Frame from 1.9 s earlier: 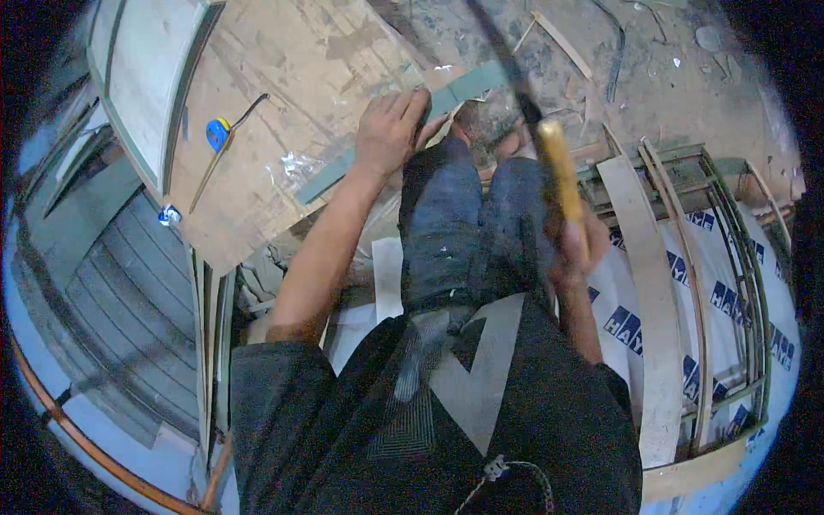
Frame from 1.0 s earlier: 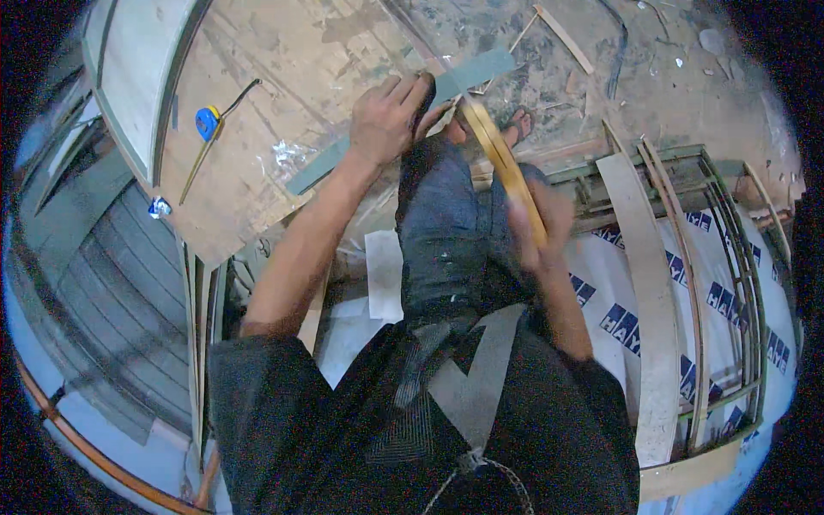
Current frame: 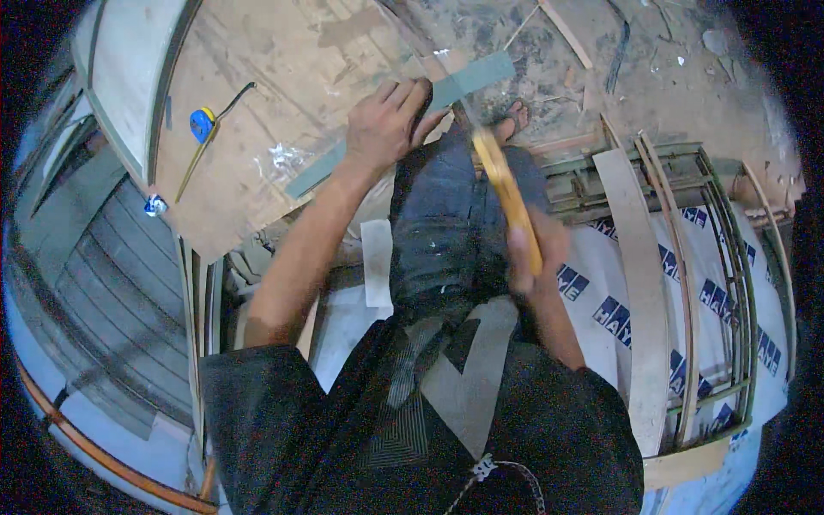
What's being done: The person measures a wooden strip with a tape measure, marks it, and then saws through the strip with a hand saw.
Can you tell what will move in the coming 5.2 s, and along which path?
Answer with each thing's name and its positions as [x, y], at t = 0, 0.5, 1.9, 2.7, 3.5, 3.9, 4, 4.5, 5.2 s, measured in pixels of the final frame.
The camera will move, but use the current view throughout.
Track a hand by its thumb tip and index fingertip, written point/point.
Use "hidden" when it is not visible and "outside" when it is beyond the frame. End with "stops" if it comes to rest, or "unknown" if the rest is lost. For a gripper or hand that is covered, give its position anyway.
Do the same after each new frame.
hand saw with yellow handle: [482, 134] [468, 118] [476, 146] [480, 167] [472, 140] [456, 107] [477, 101] [471, 125] [465, 142]
grey-green wooden strip: [438, 94] [439, 105] [444, 104] [436, 94] [433, 97] [423, 76] [428, 76] [338, 140] [345, 140]
left hand: [440, 109]/[427, 80] [441, 118]/[429, 89] [445, 121]/[432, 94] [441, 109]/[423, 85] [437, 108]/[422, 87] [431, 89]/[410, 66] [433, 87]/[413, 60] [426, 109]/[409, 78] [440, 102]/[423, 88]
right hand: [502, 206]/[508, 189] [488, 206]/[498, 210] [488, 223]/[489, 212] [491, 245]/[503, 249] [493, 210]/[494, 213] [489, 178]/[491, 171] [508, 173]/[510, 170] [492, 191]/[492, 193] [484, 222]/[490, 219]

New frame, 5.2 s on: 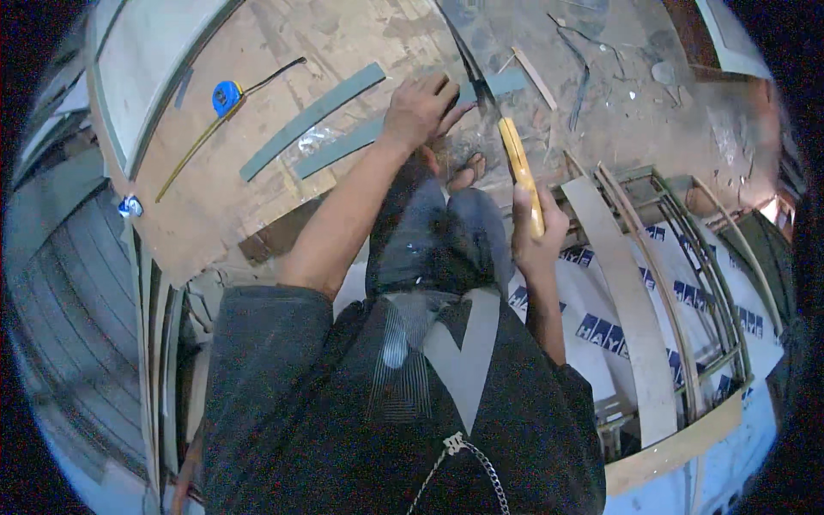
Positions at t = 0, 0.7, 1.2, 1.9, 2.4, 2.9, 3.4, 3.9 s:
hand saw with yellow handle: [503, 122] [502, 78] [499, 77] [493, 64] [497, 92] [495, 62] [487, 67] [499, 91]
grey-green wooden strip: [376, 130] [381, 131] [378, 135] [390, 137] [381, 142] [393, 135] [388, 138] [382, 142]
left hand: [468, 103]/[455, 89] [466, 107]/[455, 94] [469, 111]/[461, 96] [470, 111]/[468, 101] [466, 113]/[465, 98] [476, 109]/[475, 99] [473, 112]/[469, 97] [469, 112]/[464, 96]
right hand: [524, 185]/[520, 193] [521, 135]/[518, 147] [530, 106]/[526, 125] [517, 87]/[519, 102] [522, 113]/[521, 128] [520, 89]/[523, 108] [509, 95]/[516, 112] [521, 114]/[522, 127]

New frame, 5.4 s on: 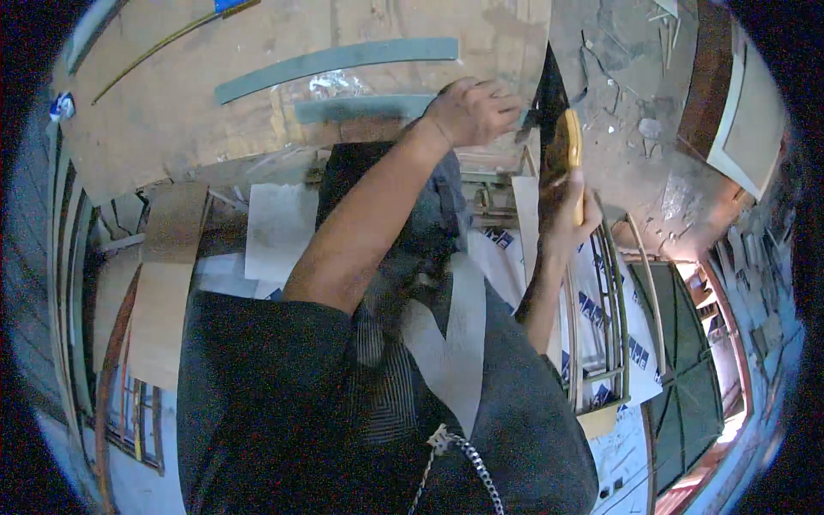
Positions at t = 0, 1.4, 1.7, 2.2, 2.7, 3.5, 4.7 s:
right hand: [576, 153]/[559, 155] [579, 151]/[561, 169] [582, 152]/[559, 160] [586, 164]/[566, 177] [582, 151]/[562, 155] [588, 160]/[565, 163] [578, 129]/[563, 138]

